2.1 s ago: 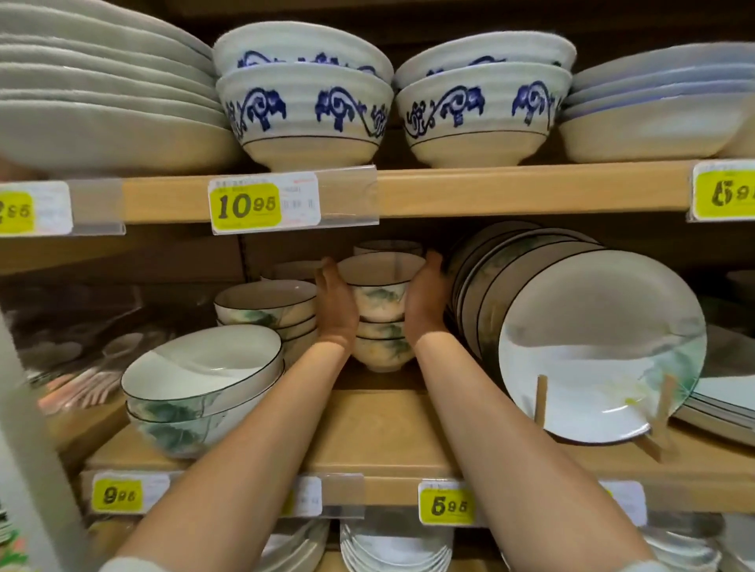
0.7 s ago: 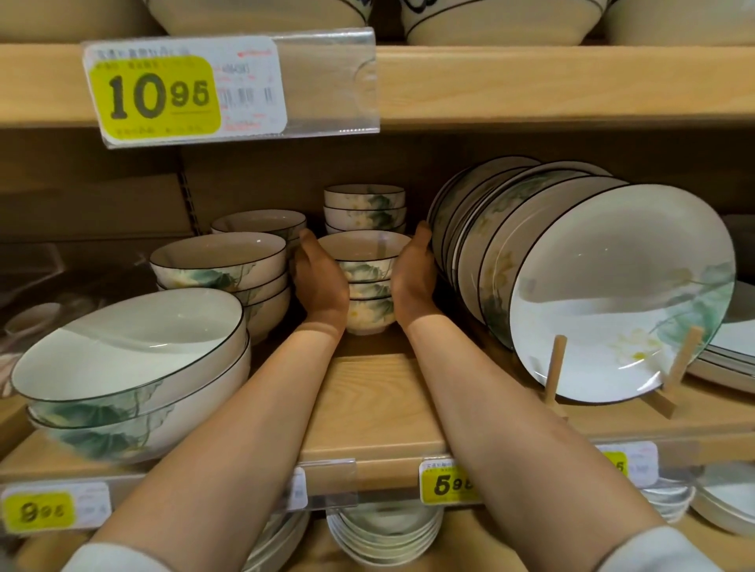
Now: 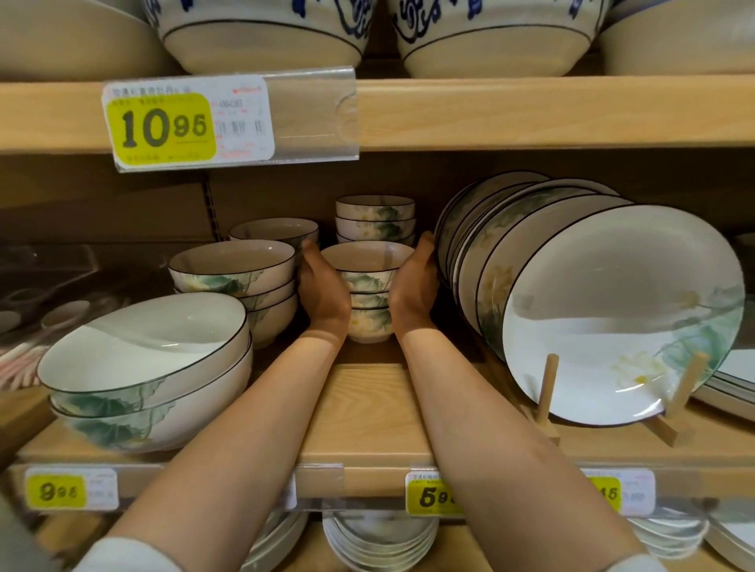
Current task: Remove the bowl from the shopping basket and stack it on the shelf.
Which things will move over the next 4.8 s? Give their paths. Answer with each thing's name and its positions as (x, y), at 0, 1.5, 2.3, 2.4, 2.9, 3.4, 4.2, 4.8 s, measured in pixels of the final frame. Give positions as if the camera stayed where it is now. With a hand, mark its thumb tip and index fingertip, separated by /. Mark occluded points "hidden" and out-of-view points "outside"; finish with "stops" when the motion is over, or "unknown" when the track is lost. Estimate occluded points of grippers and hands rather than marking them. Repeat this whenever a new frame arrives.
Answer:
right hand: (428, 238)/(418, 240) outside outside outside outside outside outside unknown

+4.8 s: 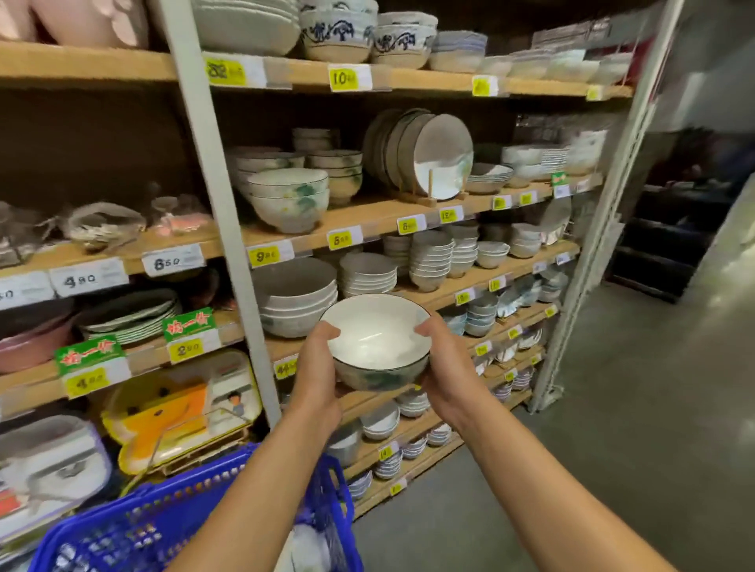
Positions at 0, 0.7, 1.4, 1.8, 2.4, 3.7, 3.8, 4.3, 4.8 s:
white lotus-pattern bowl: (376, 341) (452, 250) (373, 186) (366, 147) (341, 136) (334, 150) (332, 151) (335, 150) (340, 148)
left hand: (338, 330)/(347, 323) (419, 234)/(427, 232) (350, 174)/(351, 174) (336, 136)/(332, 137) (303, 121)/(300, 132) (306, 137)/(304, 139) (308, 136)/(308, 138) (309, 138)/(304, 137) (347, 146)/(360, 147)
right hand: (414, 332)/(398, 318) (486, 240)/(469, 228) (391, 176)/(376, 174) (387, 130)/(373, 131) (365, 114)/(355, 114) (355, 125)/(346, 133) (354, 125)/(346, 133) (362, 122)/(353, 131) (394, 145)/(377, 150)

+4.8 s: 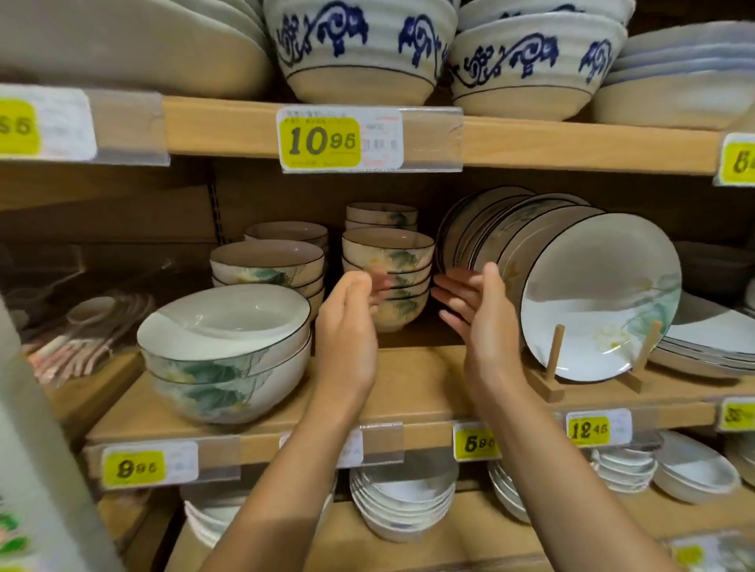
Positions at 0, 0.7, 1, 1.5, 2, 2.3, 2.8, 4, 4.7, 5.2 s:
left hand: (363, 272)/(395, 275) outside unknown
right hand: (488, 269)/(449, 271) outside outside unknown

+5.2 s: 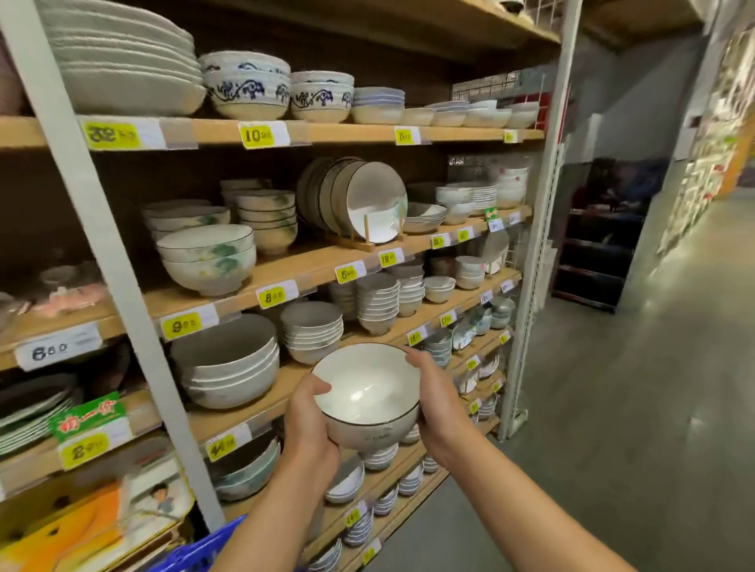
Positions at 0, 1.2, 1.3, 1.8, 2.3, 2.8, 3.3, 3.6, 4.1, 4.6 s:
white lotus-pattern bowl: (368, 394) (314, 238) (310, 236) (300, 239) (302, 237) (297, 200) (274, 172) (266, 186) (263, 189) (259, 192)
left hand: (332, 388)/(341, 369) (293, 227)/(290, 221) (289, 226)/(289, 218) (281, 219)/(287, 218) (275, 220)/(290, 222) (272, 183)/(270, 188) (239, 159)/(233, 158) (237, 176)/(241, 178) stops
right hand: (407, 358)/(388, 356) (328, 222)/(315, 219) (324, 220)/(311, 216) (314, 224)/(292, 223) (310, 216)/(306, 217) (321, 180)/(306, 182) (292, 148)/(282, 145) (285, 162)/(272, 168) (283, 170)/(267, 182) (288, 176)/(274, 190)

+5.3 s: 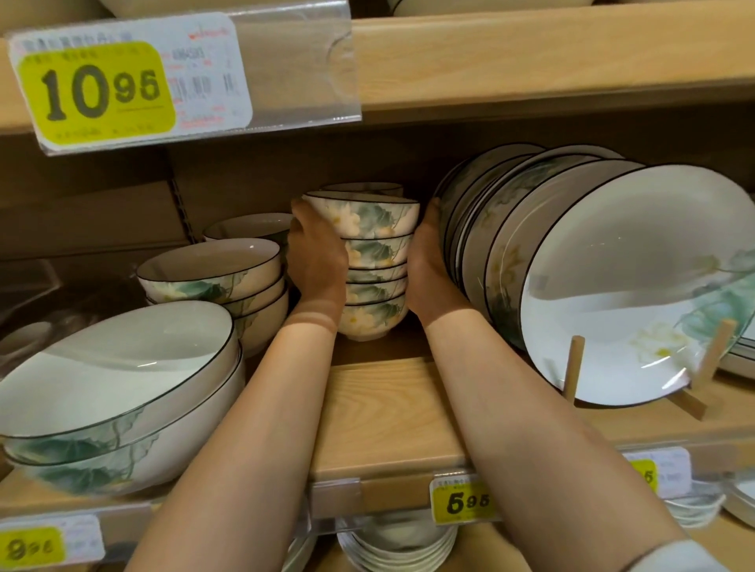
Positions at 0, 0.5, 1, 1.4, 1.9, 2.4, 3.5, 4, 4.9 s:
left hand: (290, 203)/(312, 206) (283, 217)/(309, 215) (292, 199)/(328, 207) (289, 201)/(309, 202) (242, 232)/(307, 236) unknown
right hand: (427, 197)/(405, 215) (429, 196)/(419, 209) (408, 207)/(378, 219) (426, 207)/(413, 216) (393, 236)/(383, 250) (155, 564)/outside outside outside outside

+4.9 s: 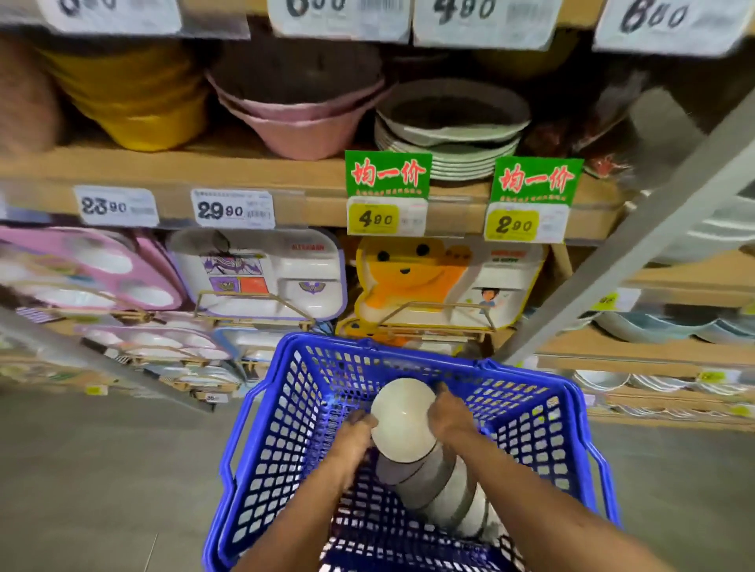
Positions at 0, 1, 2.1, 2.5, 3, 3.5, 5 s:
white lotus-pattern bowl: (405, 420) (564, 332) hidden outside outside outside outside
left hand: (375, 424)/(378, 420) (497, 298)/(521, 258) outside outside outside outside outside
right hand: (438, 404)/(437, 391) (638, 277)/(617, 237) unknown

